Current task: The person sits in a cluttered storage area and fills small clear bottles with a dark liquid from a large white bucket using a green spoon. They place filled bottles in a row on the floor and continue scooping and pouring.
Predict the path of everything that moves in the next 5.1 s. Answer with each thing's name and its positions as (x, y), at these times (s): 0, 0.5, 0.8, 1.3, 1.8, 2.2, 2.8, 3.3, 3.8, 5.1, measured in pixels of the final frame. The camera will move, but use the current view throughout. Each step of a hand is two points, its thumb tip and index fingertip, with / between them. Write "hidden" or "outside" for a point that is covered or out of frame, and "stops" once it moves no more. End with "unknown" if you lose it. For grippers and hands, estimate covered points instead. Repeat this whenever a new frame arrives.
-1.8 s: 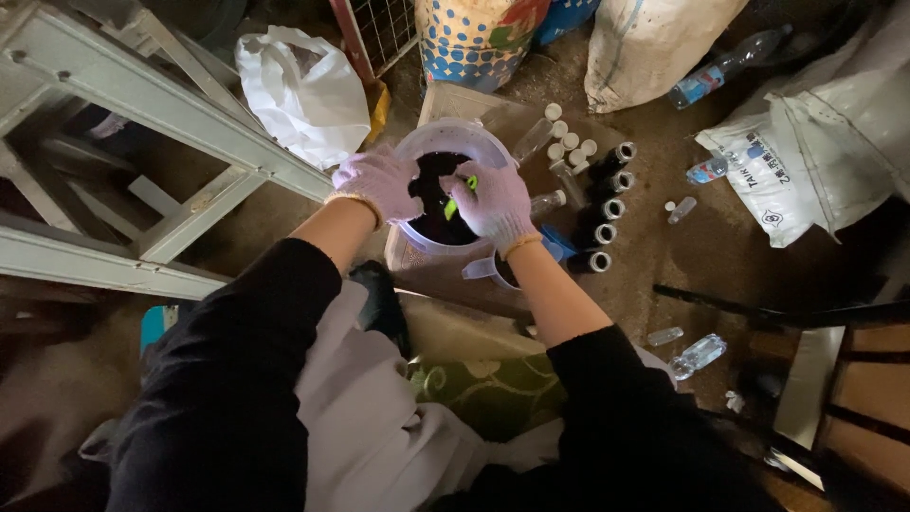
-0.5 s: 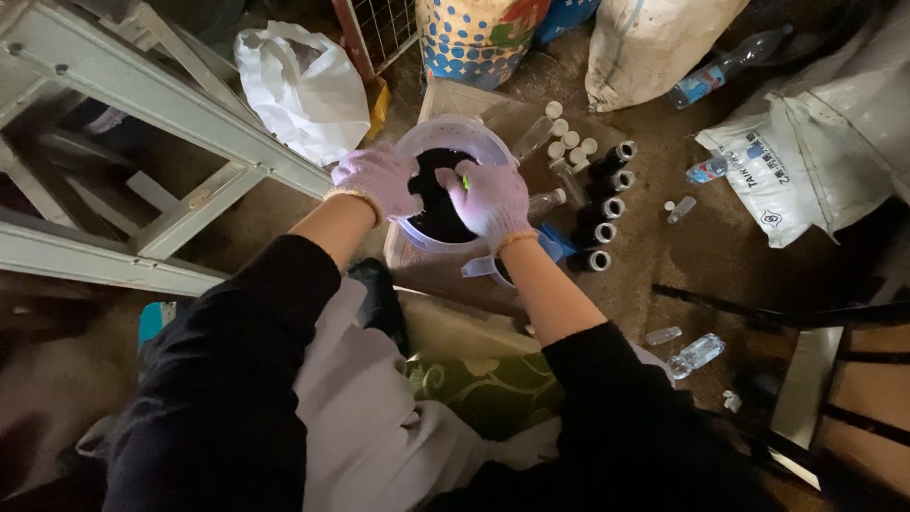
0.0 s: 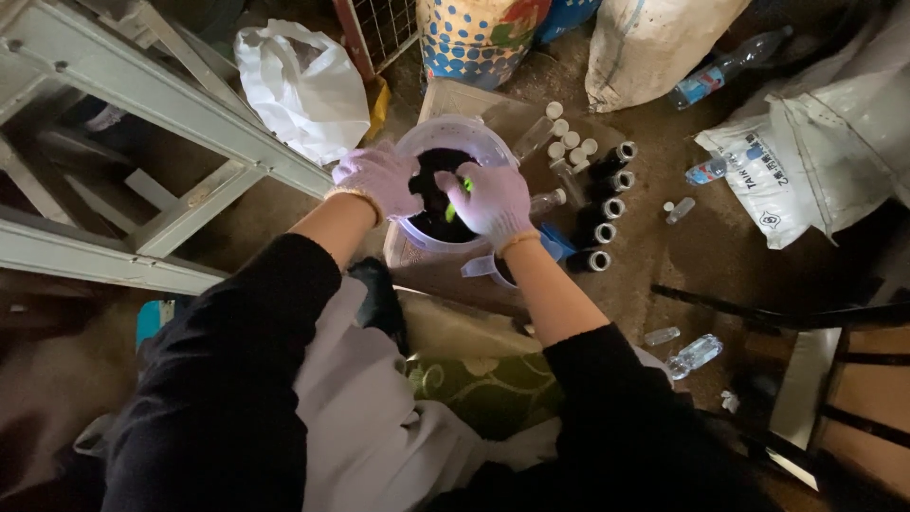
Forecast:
left hand: (418, 192)/(388, 154) (415, 203)/(406, 175) (414, 197)/(406, 173) (417, 204)/(407, 169) (416, 200)/(401, 169) (413, 197)/(400, 173) (418, 206)/(408, 178) (415, 204)/(402, 176) (415, 203)/(401, 176) (417, 205)/(413, 174)
right hand: (438, 179)/(459, 185) (439, 182)/(459, 191) (438, 194)/(456, 191) (437, 184)/(450, 175) (442, 177)/(448, 171) (441, 188)/(446, 176) (438, 202)/(451, 193) (448, 193)/(448, 197) (446, 193)/(450, 191) (442, 183)/(442, 181)

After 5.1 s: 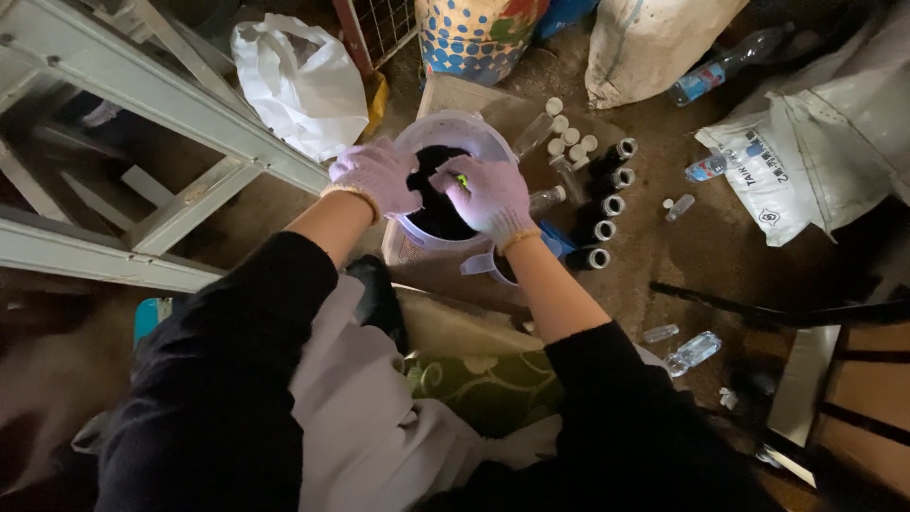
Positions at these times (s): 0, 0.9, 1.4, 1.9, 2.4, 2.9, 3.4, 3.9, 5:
left hand: (416, 202)/(412, 170) (415, 195)/(391, 165) (414, 183)/(389, 153) (409, 186)/(374, 142) (414, 202)/(412, 169) (416, 190)/(379, 145) (418, 194)/(387, 150) (420, 196)/(402, 158) (420, 204)/(397, 167)
right hand: (441, 180)/(441, 178) (442, 188)/(445, 174) (441, 196)/(444, 201) (438, 171)/(443, 168) (449, 180)/(449, 181) (447, 186)/(446, 190) (449, 177)/(450, 185) (450, 172)/(449, 173) (445, 180)/(451, 184)

